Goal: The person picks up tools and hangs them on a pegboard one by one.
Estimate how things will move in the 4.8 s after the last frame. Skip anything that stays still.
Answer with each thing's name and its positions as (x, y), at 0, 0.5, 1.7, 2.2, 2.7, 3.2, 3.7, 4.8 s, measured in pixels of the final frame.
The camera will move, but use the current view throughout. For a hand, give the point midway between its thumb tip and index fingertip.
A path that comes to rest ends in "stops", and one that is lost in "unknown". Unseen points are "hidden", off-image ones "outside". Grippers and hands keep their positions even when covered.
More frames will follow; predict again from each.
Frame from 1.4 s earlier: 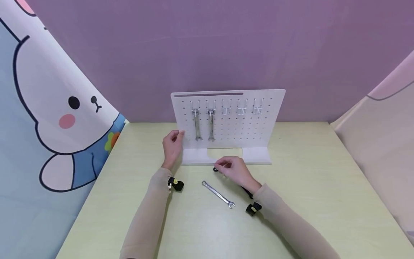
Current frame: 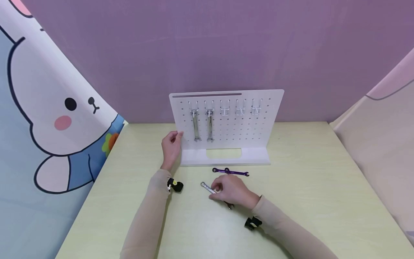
small silver wrench: (217, 195) (218, 193) (221, 187) (220, 182) (221, 177) (222, 167) (222, 161) (225, 152)
right hand: (209, 195) (213, 196) (216, 189) (216, 183) (216, 174) (218, 164) (219, 158) (222, 147)

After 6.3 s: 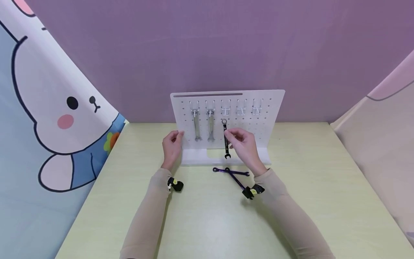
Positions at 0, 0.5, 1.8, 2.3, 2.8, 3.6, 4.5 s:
small silver wrench: (226, 139) (227, 136) (227, 132) (227, 131) (227, 130) (227, 129) (227, 124)
right hand: (224, 132) (225, 129) (225, 124) stops

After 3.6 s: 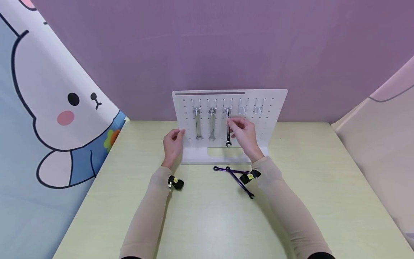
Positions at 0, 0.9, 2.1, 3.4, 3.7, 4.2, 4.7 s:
right hand: (227, 120) (226, 120) (226, 121) (225, 148) (226, 159) (229, 170) (232, 175)

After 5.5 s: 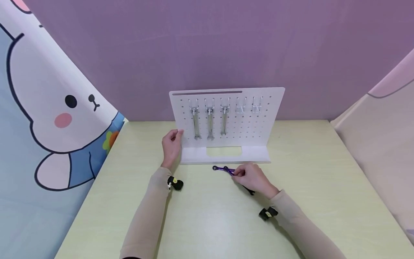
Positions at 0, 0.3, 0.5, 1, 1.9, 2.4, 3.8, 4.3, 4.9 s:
dark purple wrench: (239, 181) (239, 180) (239, 180) (239, 180) (237, 177) (235, 174) (237, 164) (240, 160) (241, 155)
right hand: (231, 178) (232, 179) (231, 178) (231, 179) (231, 174) (229, 170) (235, 161) (237, 156) (239, 151)

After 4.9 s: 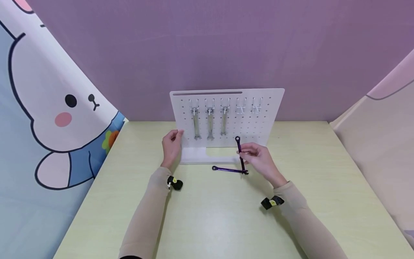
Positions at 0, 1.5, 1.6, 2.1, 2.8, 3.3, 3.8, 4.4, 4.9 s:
dark purple wrench: (241, 155) (242, 142) (243, 141) (245, 135) (245, 131) (244, 129) (243, 127) (242, 126) (241, 123)
right hand: (239, 151) (240, 139) (241, 138) (243, 131) (243, 126) (241, 124) (240, 122) stops

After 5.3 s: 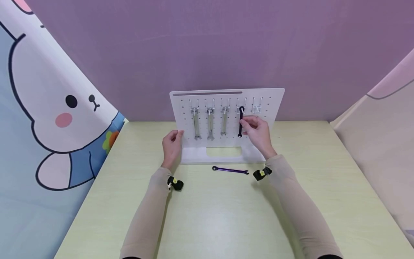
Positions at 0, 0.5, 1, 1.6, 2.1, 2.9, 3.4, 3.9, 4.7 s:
right hand: (240, 120) (239, 119) (239, 119) (239, 120) (235, 131) (231, 151) (228, 162) (226, 172) (226, 174)

